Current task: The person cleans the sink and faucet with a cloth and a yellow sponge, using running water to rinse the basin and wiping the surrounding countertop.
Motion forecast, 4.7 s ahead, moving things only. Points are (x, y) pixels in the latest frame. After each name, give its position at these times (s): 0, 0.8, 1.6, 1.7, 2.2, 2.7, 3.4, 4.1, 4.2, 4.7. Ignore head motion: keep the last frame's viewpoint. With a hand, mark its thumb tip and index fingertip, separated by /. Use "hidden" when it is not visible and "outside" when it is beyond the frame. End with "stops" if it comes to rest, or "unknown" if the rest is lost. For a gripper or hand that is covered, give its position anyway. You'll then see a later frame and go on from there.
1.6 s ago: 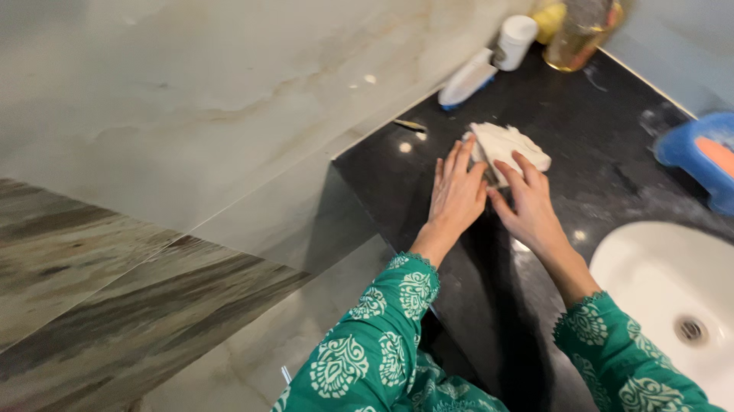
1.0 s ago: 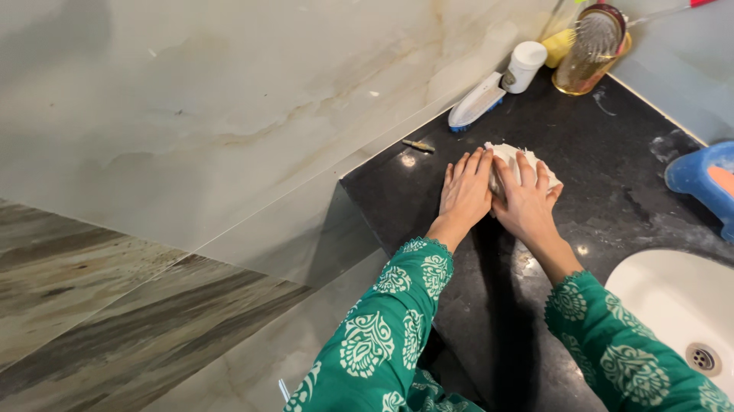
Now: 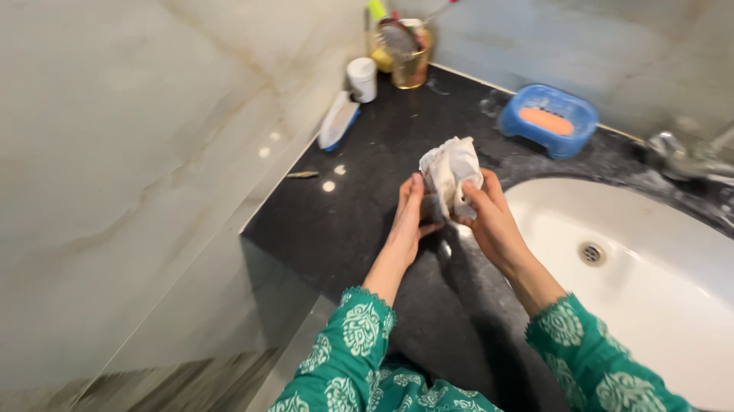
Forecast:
off-white cloth: (451, 174) (728, 363) (690, 261) (686, 250) (680, 243) (688, 232) (628, 227) (617, 253) (605, 253) (605, 255)
chrome faucet knob: hidden outside outside outside (713, 200) outside stops
left hand: (414, 179)/(422, 179) (697, 359)/(679, 317) (655, 272)/(640, 247) (654, 261)/(648, 242) (627, 242)/(634, 235) (641, 219)/(640, 225) (621, 223)/(629, 237) (616, 229)/(625, 225) (593, 226)/(613, 231) (603, 228)/(608, 234)
right hand: (471, 185)/(464, 173) (733, 389)/(733, 359) outside outside (733, 188)/(711, 196) (731, 192)/(726, 183) (642, 219)/(642, 211) (670, 232)/(674, 221) (692, 224)/(682, 219) outside

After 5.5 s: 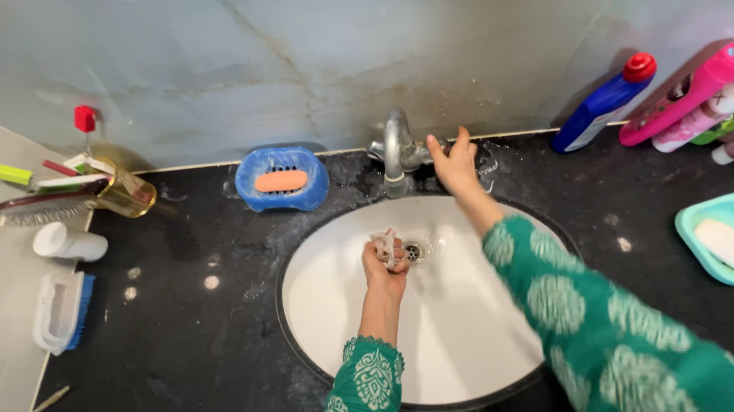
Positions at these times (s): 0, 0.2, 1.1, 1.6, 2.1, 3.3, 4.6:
off-white cloth: (388, 248) (392, 255) (410, 263) (394, 268) (373, 273) (178, 250) (80, 234)
gold holder with brushes: (119, 189) (119, 189) (119, 189) (119, 189) (119, 189) (119, 189) (129, 157)
left hand: (375, 240)/(390, 229) (376, 237)/(388, 239) (389, 246)/(402, 242) (374, 255)/(388, 245) (372, 251)/(377, 247) (150, 256)/(166, 243) (42, 228)/(66, 210)
right hand: (430, 139)/(464, 126) (388, 249)/(389, 224) (412, 234)/(398, 249) (402, 263)/(395, 242) (380, 263)/(374, 246) (157, 199)/(165, 213) (99, 171)/(103, 127)

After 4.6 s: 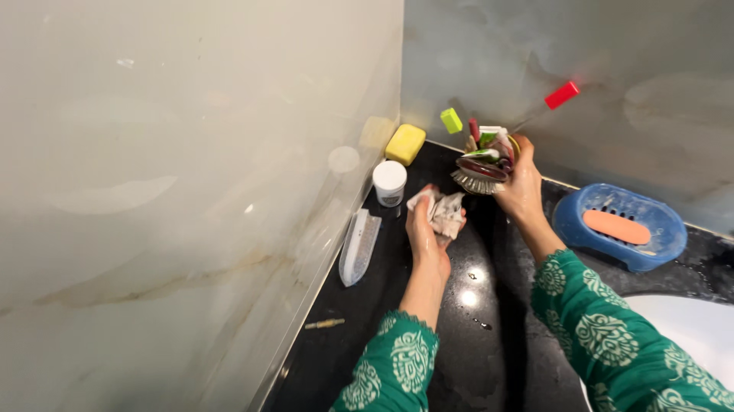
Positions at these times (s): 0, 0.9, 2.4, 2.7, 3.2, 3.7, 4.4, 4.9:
off-white cloth: (442, 213) (424, 244) (466, 324) (549, 346) outside outside outside outside
yellow sponge block: (405, 144) (403, 143) (498, 347) (600, 388) outside outside outside outside
gold holder with brushes: (493, 162) (507, 178) stops
left hand: (425, 195)/(435, 185) (403, 235)/(417, 223) (476, 317)/(488, 314) (581, 353)/(571, 335) outside outside outside outside
right hand: (480, 166)/(515, 133) (415, 163)/(418, 131) (468, 360)/(482, 314) (600, 345)/(592, 329) outside outside outside outside

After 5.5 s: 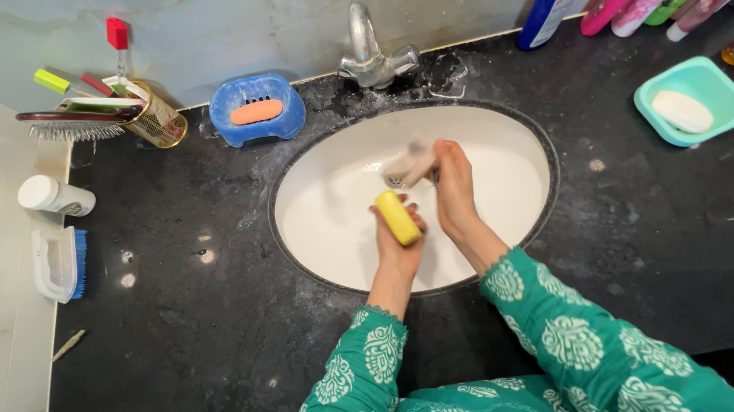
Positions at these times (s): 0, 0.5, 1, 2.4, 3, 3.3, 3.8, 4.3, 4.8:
off-white cloth: (415, 164) (442, 146) (410, 182) (384, 185) (363, 201) (374, 206) (369, 204) (365, 202) (378, 181)
yellow sponge block: (398, 217) (401, 202) (388, 217) (390, 198) (380, 229) (391, 227) (389, 221) (382, 219) (380, 216)
left hand: (367, 201)/(401, 192) (369, 185)/(392, 175) (358, 207)/(393, 191) (362, 185)/(376, 194) (362, 199)/(376, 191) (349, 209)/(379, 197) (380, 197)/(374, 207) (356, 212)/(373, 199) (354, 206)/(363, 193)
right hand: (444, 145)/(428, 151) (454, 144)/(444, 147) (433, 162)/(415, 165) (389, 191)/(390, 177) (370, 209)/(364, 206) (382, 207)/(366, 194) (393, 176)/(393, 190) (376, 201)/(375, 198) (403, 175)/(389, 181)

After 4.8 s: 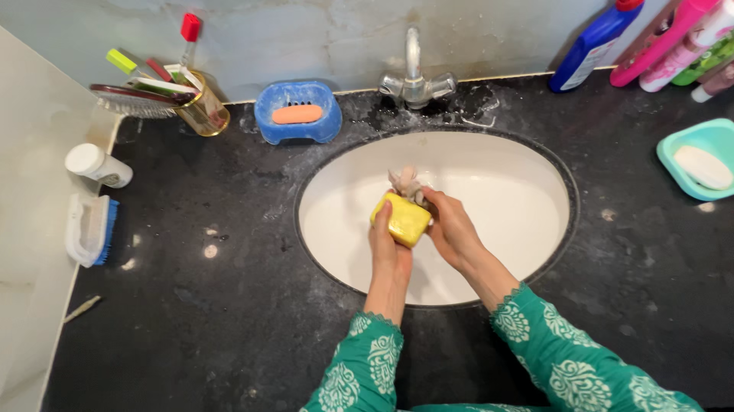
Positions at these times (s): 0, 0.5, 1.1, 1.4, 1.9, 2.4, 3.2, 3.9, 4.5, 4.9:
off-white cloth: (407, 184) (425, 204) (465, 174) (435, 182) (415, 187) (457, 180) (458, 185) (449, 177) (434, 187) (436, 187)
yellow sponge block: (403, 219) (413, 219) (434, 200) (427, 202) (425, 208) (424, 213) (422, 202) (432, 200) (436, 207) (435, 211)
left hand: (381, 205)/(389, 195) (379, 196)/(405, 205) (404, 179)/(424, 179) (422, 178)/(434, 180) (405, 184)/(423, 182) (417, 194)/(421, 189) (393, 195)/(412, 193) (443, 180)/(422, 194) (405, 180)/(425, 172) (401, 184)/(424, 182)
right hand: (433, 182)/(417, 187) (418, 211)/(429, 197) (493, 171)/(469, 176) (440, 185)/(435, 180) (423, 191)/(423, 181) (479, 167)/(457, 167) (474, 166)/(455, 163) (460, 169)/(451, 190) (456, 186)/(436, 164) (459, 183)/(443, 166)

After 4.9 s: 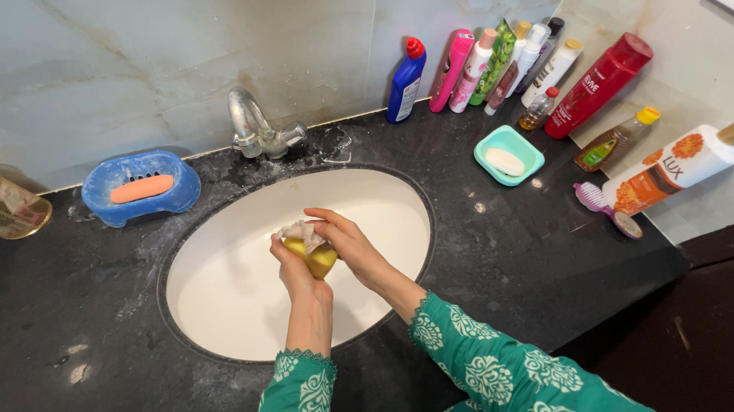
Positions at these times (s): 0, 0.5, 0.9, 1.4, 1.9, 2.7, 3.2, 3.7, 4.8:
off-white cloth: (300, 235) (313, 223) (319, 221) (307, 246) (326, 224) (355, 232) (307, 245) (323, 252) (293, 294)
yellow sponge block: (313, 256) (308, 253) (309, 254) (307, 260) (305, 266) (310, 286) (301, 267) (274, 298) hidden
left hand: (271, 240)/(296, 231) (269, 243)/(292, 234) (270, 244)/(293, 235) (273, 244)/(301, 233) (283, 251)/(294, 234) (278, 268)/(294, 261) (268, 249)/(286, 259) (253, 275)/(267, 275) (288, 273)/(314, 254)
right hand: (318, 226)/(303, 214) (325, 218)/(312, 208) (333, 212)/(321, 207) (301, 253)/(299, 235) (346, 209)/(330, 219) (369, 219)/(357, 220) (296, 255)/(291, 252) (347, 240)/(334, 245) (278, 269)/(279, 253)

